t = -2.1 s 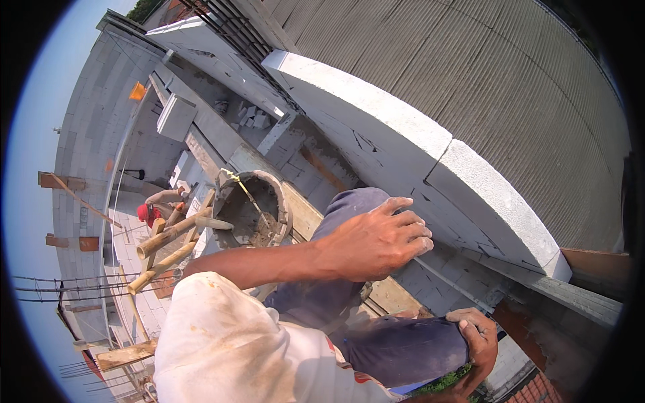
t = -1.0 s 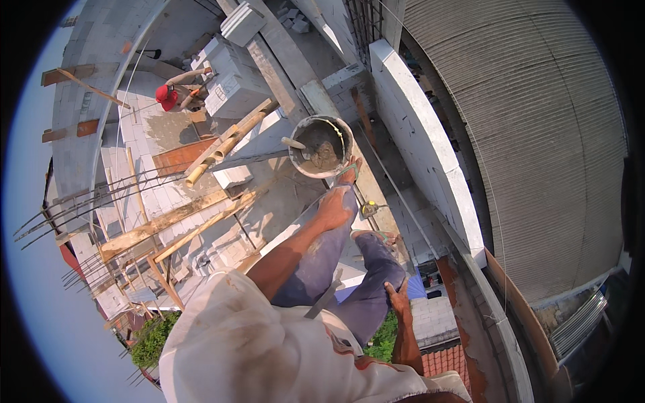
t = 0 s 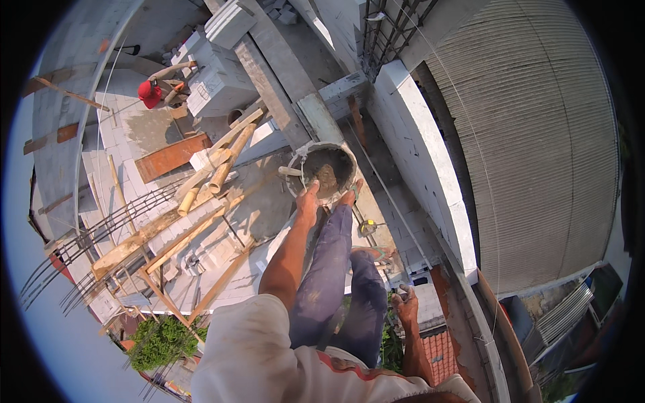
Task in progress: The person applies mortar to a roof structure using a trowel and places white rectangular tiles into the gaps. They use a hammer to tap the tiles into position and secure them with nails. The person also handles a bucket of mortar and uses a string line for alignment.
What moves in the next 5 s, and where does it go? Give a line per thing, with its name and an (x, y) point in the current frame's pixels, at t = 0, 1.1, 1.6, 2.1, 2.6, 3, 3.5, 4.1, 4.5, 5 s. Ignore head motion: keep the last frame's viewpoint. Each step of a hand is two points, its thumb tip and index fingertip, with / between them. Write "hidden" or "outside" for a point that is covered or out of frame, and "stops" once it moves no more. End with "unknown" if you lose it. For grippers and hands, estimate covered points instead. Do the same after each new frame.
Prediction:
mortar bucket: (322, 172) (275, 216) (278, 201) (277, 203) (275, 180) (280, 119) (283, 77) (284, 73) stops
wooden-handled trowel: (300, 174) (256, 222) (254, 205) (255, 210) (246, 191) (250, 122) (259, 74) (266, 67) stops
left hand: (317, 179)/(319, 185) (241, 223)/(245, 238) (242, 210)/(244, 228) (238, 203)/(246, 216) (231, 165)/(237, 176) (250, 104)/(254, 114) (268, 65)/(270, 74) (293, 70)/(290, 67) (301, 179)/(291, 169) (284, 205)/(261, 177)
right hand: (392, 295)/(400, 286) (413, 309)/(420, 299) (428, 305)/(428, 300) (408, 299)/(413, 290) (402, 304)/(409, 291) (406, 313)/(407, 303) (406, 307)/(410, 297) (389, 275)/(388, 271) (387, 257)/(391, 247) (353, 170)/(357, 157)

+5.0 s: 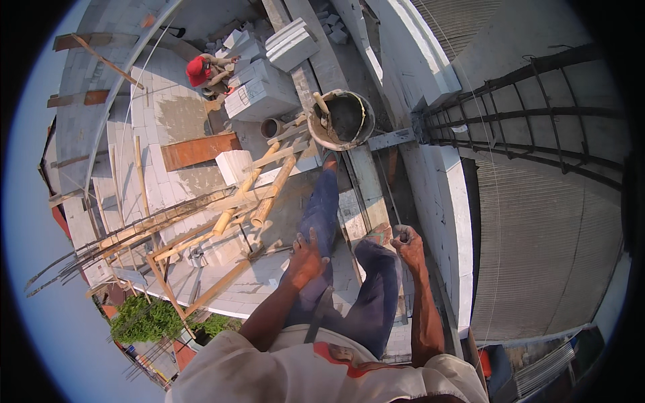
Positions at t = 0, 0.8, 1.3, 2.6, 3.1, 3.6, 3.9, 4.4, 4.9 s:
wooden-handled trowel: (326, 111) (325, 123) (344, 124) (349, 156) (444, 192) (460, 186) (460, 215) (462, 205) (441, 203)
left hand: (326, 259)/(309, 229) (321, 221)/(308, 209) (318, 215)/(307, 204) (319, 199)/(307, 184) (357, 170)/(354, 156) (378, 181)/(382, 167) (372, 181)/(377, 167) stops
right hand: (393, 241)/(398, 229) (325, 115)/(323, 110) (346, 135)/(352, 138) (350, 180)/(353, 177) (429, 220)/(438, 215) (450, 215)/(462, 203) (444, 243)/(458, 233) (444, 231)/(459, 222) (422, 222)/(436, 217)

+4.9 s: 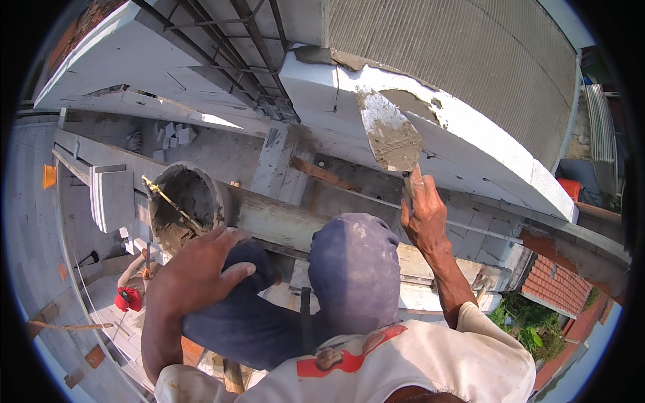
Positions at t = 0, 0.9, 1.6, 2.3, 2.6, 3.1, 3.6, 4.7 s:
wooden-handled trowel: (394, 141) (189, 211) (199, 219) (332, 146) (436, 151) (382, 123) (331, 122) (198, 223)
left hand: (248, 268)/(240, 236) (258, 331)/(244, 304) (258, 330)/(245, 302) (252, 325)/(240, 292) (256, 313)/(244, 279) (256, 310)/(244, 276) (255, 311)/(244, 277) (259, 313)/(254, 294)
right hand: (405, 196)/(412, 165) (200, 191)/(204, 188) (213, 204)/(216, 196) (359, 200)/(356, 189) (416, 200)/(423, 185) (390, 189)/(395, 156) (364, 178)/(360, 143) (210, 210)/(211, 208)

